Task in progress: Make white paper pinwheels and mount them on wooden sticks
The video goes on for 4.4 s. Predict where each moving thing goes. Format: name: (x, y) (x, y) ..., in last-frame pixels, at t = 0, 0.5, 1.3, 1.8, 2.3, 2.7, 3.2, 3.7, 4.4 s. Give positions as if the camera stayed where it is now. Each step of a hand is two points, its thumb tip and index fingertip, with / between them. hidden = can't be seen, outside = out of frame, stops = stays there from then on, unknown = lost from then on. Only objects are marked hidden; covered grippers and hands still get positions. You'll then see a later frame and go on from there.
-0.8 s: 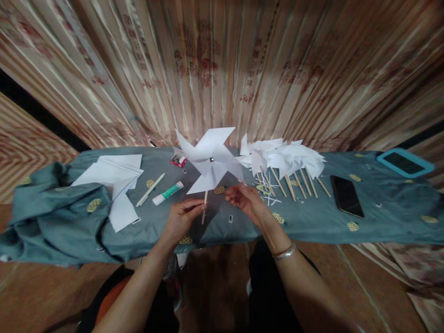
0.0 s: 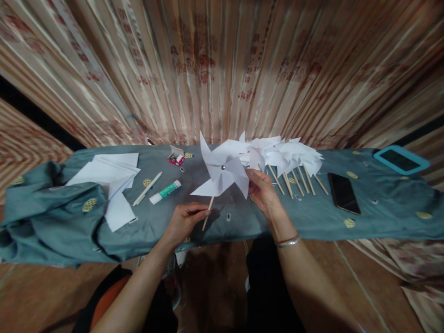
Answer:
white paper pinwheel on a wooden stick: (223, 169) (220, 168) (217, 166) (217, 166) (217, 166) (216, 161) (221, 157) (221, 156) (224, 160)
left hand: (211, 212)/(212, 211) (211, 212)/(212, 210) (211, 211)/(212, 210) (211, 211)/(213, 208) (212, 210)/(213, 209) (214, 207)/(215, 204) (222, 203)/(222, 199) (222, 200)/(223, 198) (216, 199)/(217, 200)
right hand: (248, 172)/(242, 174) (242, 174)/(240, 175) (235, 178)/(233, 181) (230, 180)/(230, 184) (222, 184)/(221, 190) (213, 198)/(212, 202) (216, 194)/(216, 195) (222, 187)/(220, 192) (251, 158)/(247, 162)

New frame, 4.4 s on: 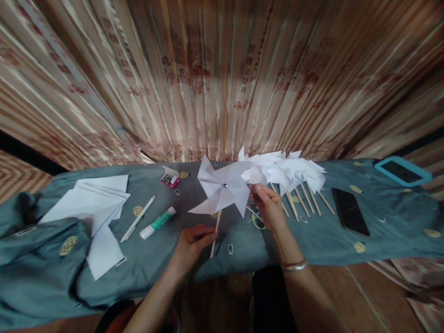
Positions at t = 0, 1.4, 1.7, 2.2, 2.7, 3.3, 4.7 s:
white paper pinwheel on a wooden stick: (225, 187) (221, 180) (221, 180) (220, 179) (221, 177) (239, 164) (242, 170)
left hand: (218, 234)/(219, 233) (216, 222)/(217, 223) (217, 221)/(218, 223) (218, 221)/(219, 222) (219, 221)/(221, 221) (222, 216)/(221, 210) (210, 223)/(212, 218)
right hand: (255, 186)/(250, 187) (240, 186)/(238, 190) (238, 187)/(237, 191) (229, 193)/(231, 196) (221, 197)/(224, 200) (232, 191)/(233, 194) (251, 186)/(255, 189)

